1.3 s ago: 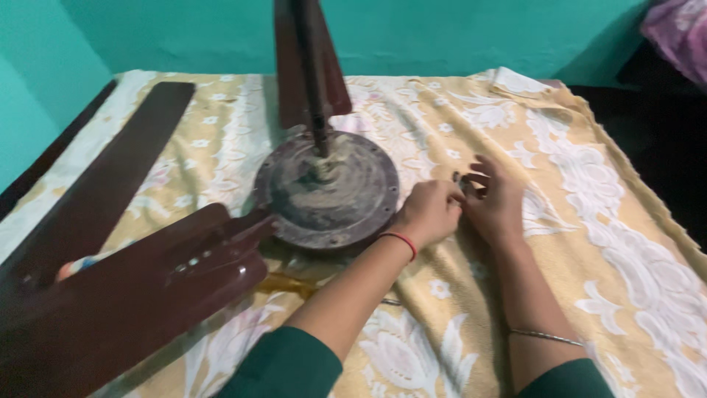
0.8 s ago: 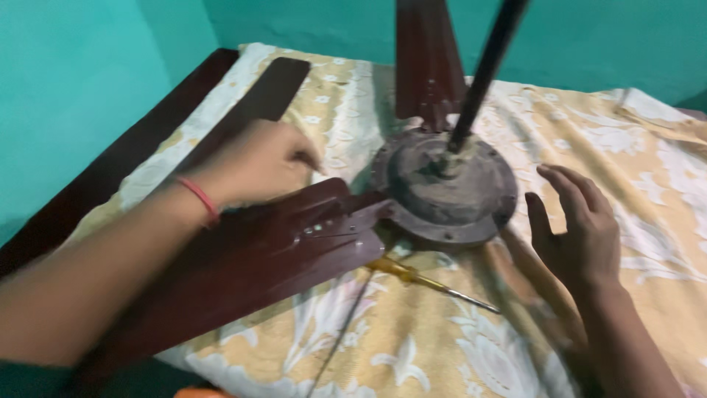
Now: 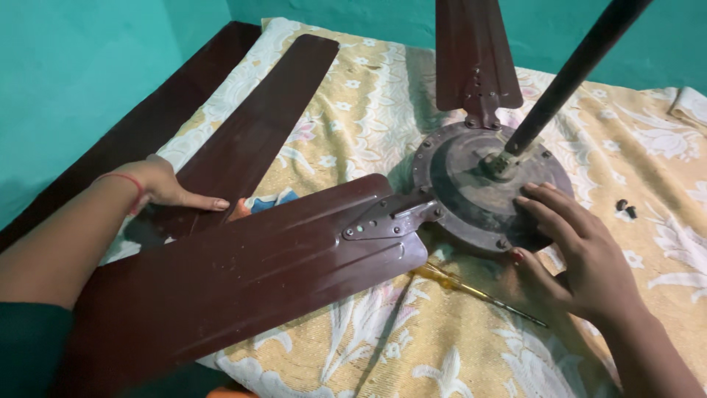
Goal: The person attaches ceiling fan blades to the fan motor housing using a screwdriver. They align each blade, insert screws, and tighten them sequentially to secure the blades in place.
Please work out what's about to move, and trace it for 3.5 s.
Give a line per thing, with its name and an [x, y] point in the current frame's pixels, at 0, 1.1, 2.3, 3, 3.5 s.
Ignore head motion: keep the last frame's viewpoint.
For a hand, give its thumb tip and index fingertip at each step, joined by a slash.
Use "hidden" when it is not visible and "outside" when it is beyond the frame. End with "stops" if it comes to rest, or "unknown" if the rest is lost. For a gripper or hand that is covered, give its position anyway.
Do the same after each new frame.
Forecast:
dark brown fan blade: [250, 130] outside outside outside outside
left hand: [223, 212]/[169, 180] outside [596, 219]/[607, 204] [567, 139]/[556, 142] [545, 127]/[530, 133]
right hand: [519, 253]/[523, 199] [539, 254]/[546, 205] [571, 331]/[585, 200] [598, 315]/[626, 195] [640, 298]/[670, 188]

